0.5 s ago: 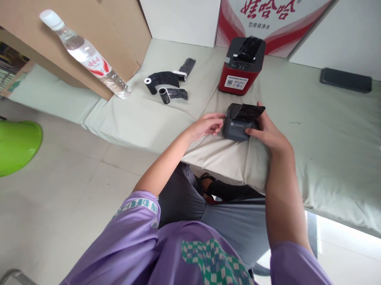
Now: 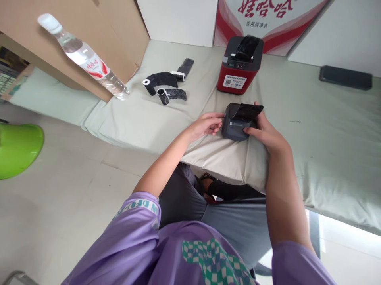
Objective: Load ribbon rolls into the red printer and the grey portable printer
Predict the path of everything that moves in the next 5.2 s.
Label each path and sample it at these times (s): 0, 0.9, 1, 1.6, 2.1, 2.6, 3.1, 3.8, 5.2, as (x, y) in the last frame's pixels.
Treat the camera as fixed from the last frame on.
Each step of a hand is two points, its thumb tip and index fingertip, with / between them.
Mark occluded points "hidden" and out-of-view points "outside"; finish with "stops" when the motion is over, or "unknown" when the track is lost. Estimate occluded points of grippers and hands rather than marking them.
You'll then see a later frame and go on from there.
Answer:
black ribbon roll with streaked tail: (244, 115) (244, 114) (243, 114) (243, 115) (243, 119) (240, 121) (240, 123) (243, 118) (252, 120)
left hand: (222, 121)/(226, 117) (222, 121)/(226, 117) (221, 121)/(226, 117) (222, 121)/(226, 117) (223, 121)/(226, 117) (223, 121)/(225, 117) (224, 115)/(227, 107) (236, 118)/(242, 104) (228, 118)/(235, 111)
right hand: (241, 130)/(250, 101) (240, 130)/(248, 102) (242, 129)/(248, 101) (248, 122)/(246, 103) (242, 123)/(242, 119) (244, 122)/(241, 122) (244, 127)/(242, 124) (243, 124)/(246, 125) (241, 129)/(251, 104)

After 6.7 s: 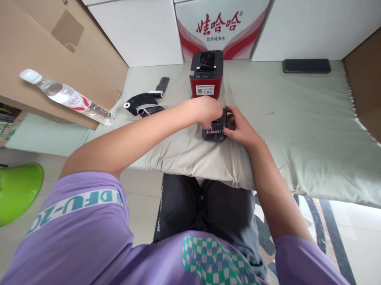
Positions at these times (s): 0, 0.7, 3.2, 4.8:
grey portable printer: (214, 127) (215, 125) hidden (215, 111)
left hand: (218, 121)/(217, 118) (197, 131)/(204, 122) (196, 127)/(206, 119) (199, 123)/(197, 118)

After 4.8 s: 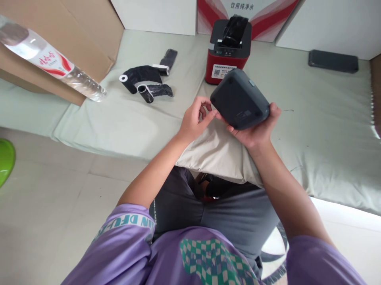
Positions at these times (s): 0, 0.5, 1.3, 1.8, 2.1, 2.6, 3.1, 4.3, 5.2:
black ribbon roll with streaked tail: hidden (257, 112) (242, 107) (240, 111) (240, 111) (240, 111) (240, 111) (251, 104) (251, 103)
left hand: (216, 112)/(212, 106) (222, 86)/(220, 90) (218, 87)/(233, 93) (218, 89)/(235, 93) (219, 89)/(234, 95) (223, 89)/(235, 96) (217, 91)/(234, 96) (223, 95)/(231, 92) (225, 93)/(231, 97)

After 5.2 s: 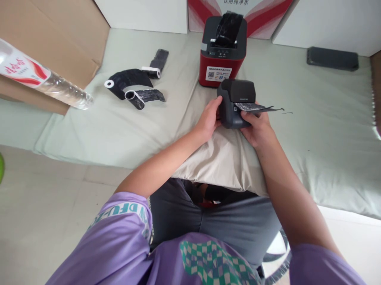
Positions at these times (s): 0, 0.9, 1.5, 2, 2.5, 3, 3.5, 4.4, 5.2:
grey portable printer: (236, 103) (238, 102) (236, 104) (236, 104) (237, 104) (239, 103) (242, 108) stops
black ribbon roll with streaked tail: (249, 108) (252, 107) (248, 109) (247, 110) (246, 109) (246, 107) (241, 112) (242, 109) (242, 109)
left hand: (220, 96)/(227, 100) (224, 91)/(227, 97) (218, 94)/(224, 104) (219, 93)/(224, 94) (213, 91)/(227, 99) (213, 92)/(226, 95) (225, 105)/(230, 97) (222, 102)/(229, 95) (227, 90)/(232, 102)
right hand: (238, 111)/(240, 98) (238, 111)/(242, 102) (235, 113)/(239, 102) (235, 114)/(240, 101) (237, 112)/(240, 101) (239, 110)/(241, 96) (234, 115)/(252, 98) (272, 104)/(263, 95) (270, 105)/(257, 108)

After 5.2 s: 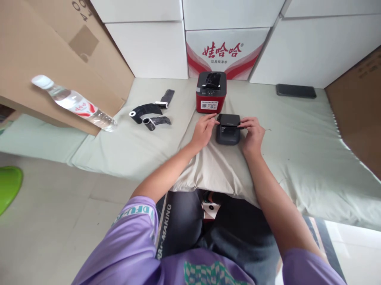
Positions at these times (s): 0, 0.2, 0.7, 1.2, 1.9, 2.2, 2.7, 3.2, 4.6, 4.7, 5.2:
left hand: (213, 116)/(220, 124) (217, 119)/(223, 115) (218, 121)/(222, 126) (224, 115)/(225, 101) (229, 110)/(234, 97) (228, 112)/(232, 94) (225, 111)/(230, 104) (225, 116)/(229, 111) (229, 122)/(232, 119) (228, 121)/(231, 116) (232, 122)/(234, 117)
right hand: (247, 125)/(238, 128) (246, 125)/(238, 128) (245, 127)/(238, 129) (240, 128)/(233, 131) (246, 121)/(239, 126) (248, 120)/(241, 125) (250, 117)/(242, 122) (250, 118)/(242, 123) (250, 119)/(246, 120) stops

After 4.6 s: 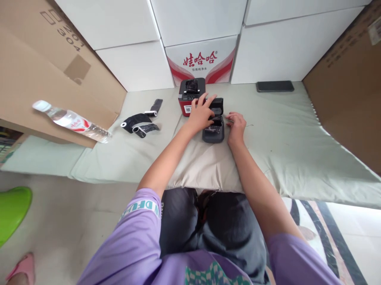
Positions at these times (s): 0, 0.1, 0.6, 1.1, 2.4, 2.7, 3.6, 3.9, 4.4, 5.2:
black ribbon roll with streaked tail: (214, 124) (214, 124) (215, 124) (212, 117) (163, 110) stops
black ribbon roll with short flat tail: (153, 110) (153, 110) (153, 110) (153, 110) (153, 110) (155, 106) (216, 115) (214, 112) (214, 119) (217, 120)
left hand: (212, 122)/(215, 119) (211, 121)/(213, 117) (215, 122)/(217, 117) (216, 112)/(216, 107) (156, 99)/(153, 100) (154, 118)/(155, 115) (214, 119)/(207, 118) (213, 120)/(207, 120) (210, 119)/(210, 118) (212, 123)/(218, 122)
right hand: (231, 117)/(227, 118) (231, 117)/(227, 118) (230, 115)/(226, 118) (224, 113)/(229, 107) (229, 112)/(230, 110) (230, 112)/(229, 111) (225, 113)/(223, 114) (222, 120)/(220, 116) (220, 122)/(220, 117) (224, 115)/(226, 108)

